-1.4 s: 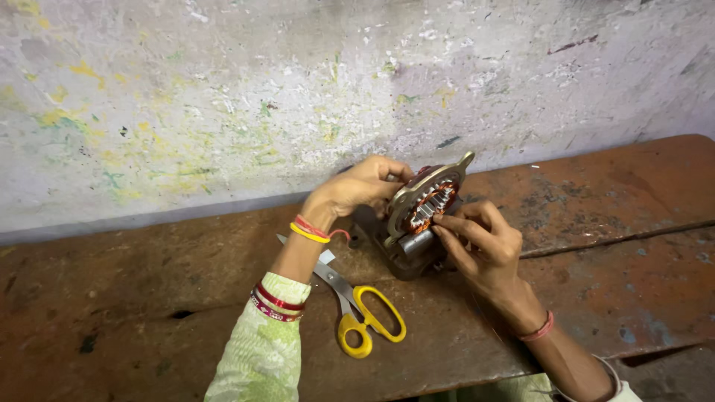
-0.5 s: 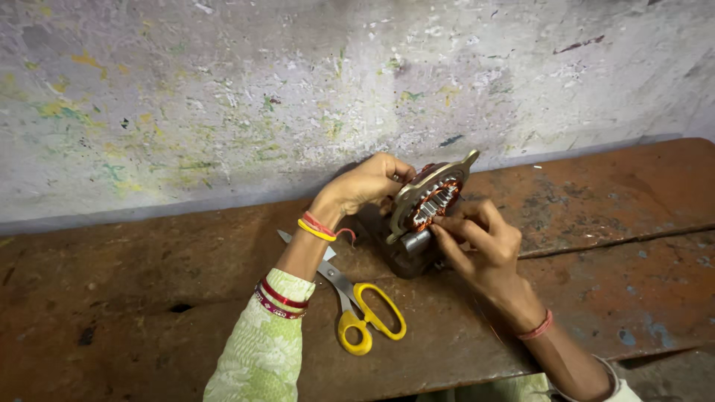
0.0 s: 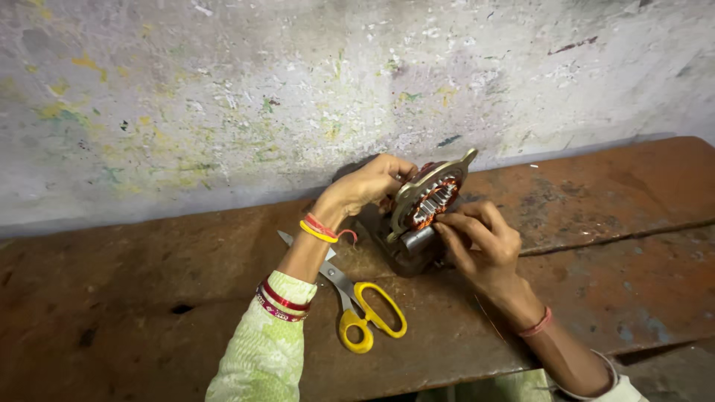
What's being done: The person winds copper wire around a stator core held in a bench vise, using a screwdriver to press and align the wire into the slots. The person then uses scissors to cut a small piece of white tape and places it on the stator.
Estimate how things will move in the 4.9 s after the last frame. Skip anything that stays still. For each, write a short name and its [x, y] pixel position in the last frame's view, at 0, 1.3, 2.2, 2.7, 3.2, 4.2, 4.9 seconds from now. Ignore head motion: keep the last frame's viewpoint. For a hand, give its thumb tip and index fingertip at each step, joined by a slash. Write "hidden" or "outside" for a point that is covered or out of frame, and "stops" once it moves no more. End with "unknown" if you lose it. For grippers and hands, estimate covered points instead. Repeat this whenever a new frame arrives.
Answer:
yellow-handled screwdriver: hidden hidden [471, 223] [583, 171] [517, 300] [526, 305] [512, 295]
right hand: [440, 224]/[445, 217] [441, 225]/[443, 215] [465, 233]/[485, 219] [558, 188]/[562, 183] [494, 272]/[499, 250] [480, 253]/[494, 259] [483, 253]/[482, 240]

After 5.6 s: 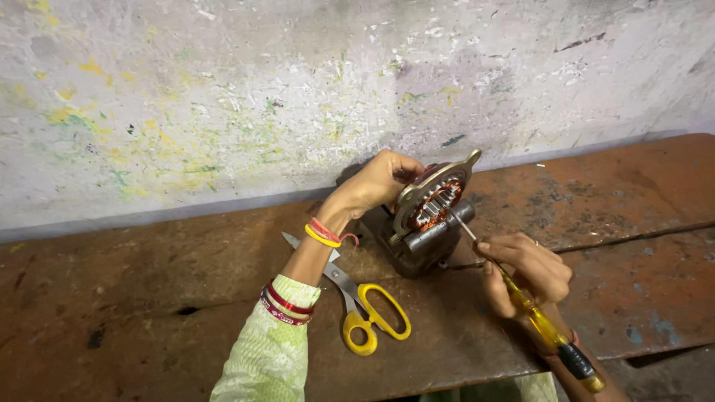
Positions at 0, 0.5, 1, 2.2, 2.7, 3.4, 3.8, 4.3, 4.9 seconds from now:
right hand: [492, 254]/[487, 241] [492, 257]/[487, 243] [487, 260]/[482, 243] [491, 254]/[491, 239] [489, 245]/[503, 245] [475, 248]/[481, 247] stops

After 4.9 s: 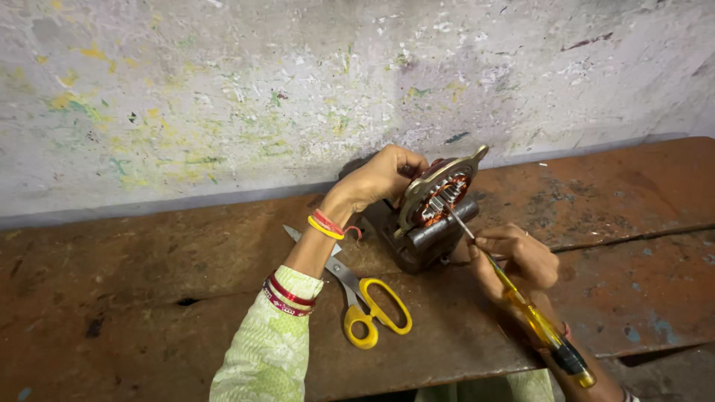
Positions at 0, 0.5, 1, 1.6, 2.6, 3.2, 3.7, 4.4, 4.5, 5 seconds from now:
yellow-handled screwdriver: [515, 296] [526, 303] [518, 299] [511, 299] [493, 214] hidden hidden hidden hidden hidden
thin copper wire strand: hidden hidden hidden hidden hidden [484, 287] [484, 287] [484, 287] [484, 287] [445, 211]
right hand: [476, 241]/[485, 241] [493, 241]/[498, 236] [476, 233]/[481, 230] [471, 234]/[469, 230] [488, 230]/[509, 238] [449, 203]/[450, 184] [458, 206]/[455, 183] [458, 206]/[454, 189] [457, 205]/[455, 186] [453, 215]/[460, 199]

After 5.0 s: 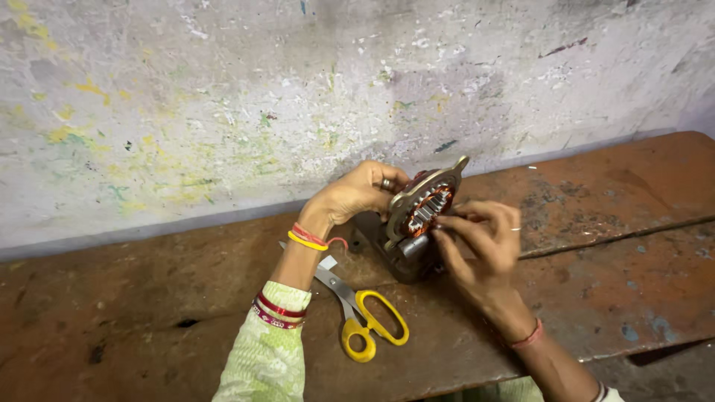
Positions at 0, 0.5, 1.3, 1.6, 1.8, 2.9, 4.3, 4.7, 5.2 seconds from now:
thin copper wire strand: [432, 226] [429, 228] [428, 229] [430, 228] [429, 228] [431, 230] [437, 231] [449, 239] [484, 266]
left hand: [398, 209]/[418, 194] [398, 202]/[409, 191] [397, 186]/[397, 185] [403, 202]/[410, 201] [403, 210]/[415, 205] [407, 209]/[417, 202] [407, 203]/[418, 193] stops
right hand: [439, 230]/[444, 215] [438, 231]/[436, 221] [439, 232]/[436, 223] [439, 234]/[435, 222] [440, 234]/[436, 222] [441, 235]/[435, 222] [443, 242]/[441, 223] [459, 253]/[456, 232] [501, 279]/[488, 258]

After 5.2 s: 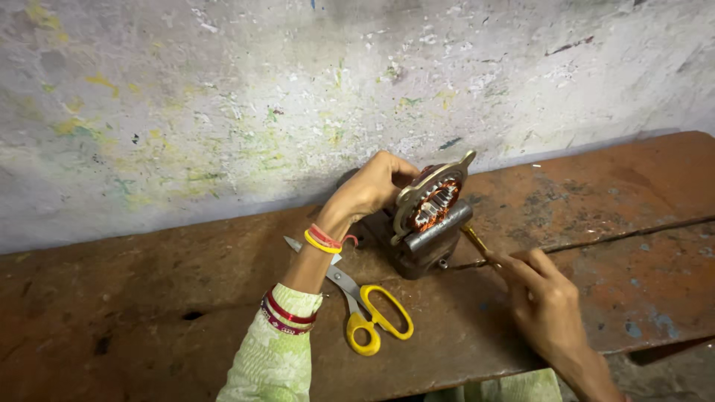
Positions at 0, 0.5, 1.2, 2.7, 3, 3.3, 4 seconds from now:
thin copper wire strand: [492, 259] [499, 266] [439, 222] [446, 213] [445, 212] [445, 214] [482, 263]
left hand: [416, 201]/[430, 186] [414, 201]/[429, 187] [414, 201]/[429, 188] [409, 203]/[418, 195] [409, 200]/[417, 194] [408, 203]/[422, 189] [465, 305]/[474, 296]
right hand: [509, 272]/[496, 251] [519, 282]/[502, 259] [450, 228]/[444, 215] [477, 241]/[452, 210] [485, 252]/[451, 209] [487, 259]/[452, 210] [502, 285]/[487, 245]

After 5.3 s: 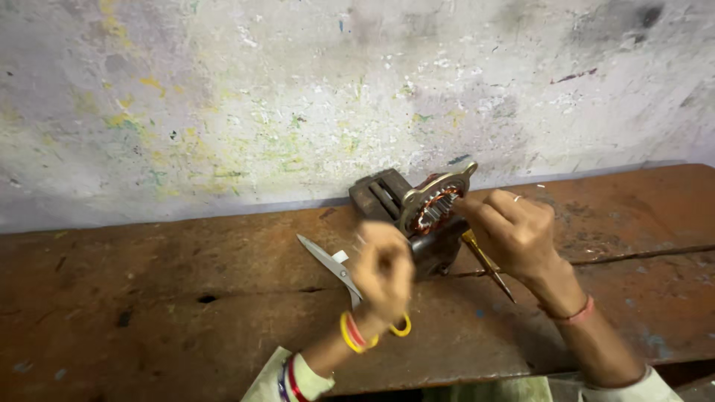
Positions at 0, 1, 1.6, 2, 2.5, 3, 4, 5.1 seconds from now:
thin copper wire strand: [454, 205] [460, 210] [441, 230] [438, 228] [436, 229] [437, 230] [436, 229] [455, 231]
left hand: [401, 247]/[401, 247] [420, 204]/[434, 201] [426, 192]/[433, 195] [428, 194]/[432, 195] [431, 197]/[439, 199] [428, 199]/[437, 194] [417, 200]/[431, 192] [420, 206]/[434, 198]
right hand: [470, 208]/[462, 203] [464, 209]/[464, 199] [453, 232]/[447, 222] [454, 230]/[444, 222] [459, 235]/[441, 224] [453, 240]/[441, 223] [452, 244]/[440, 222] [470, 236]/[463, 225]

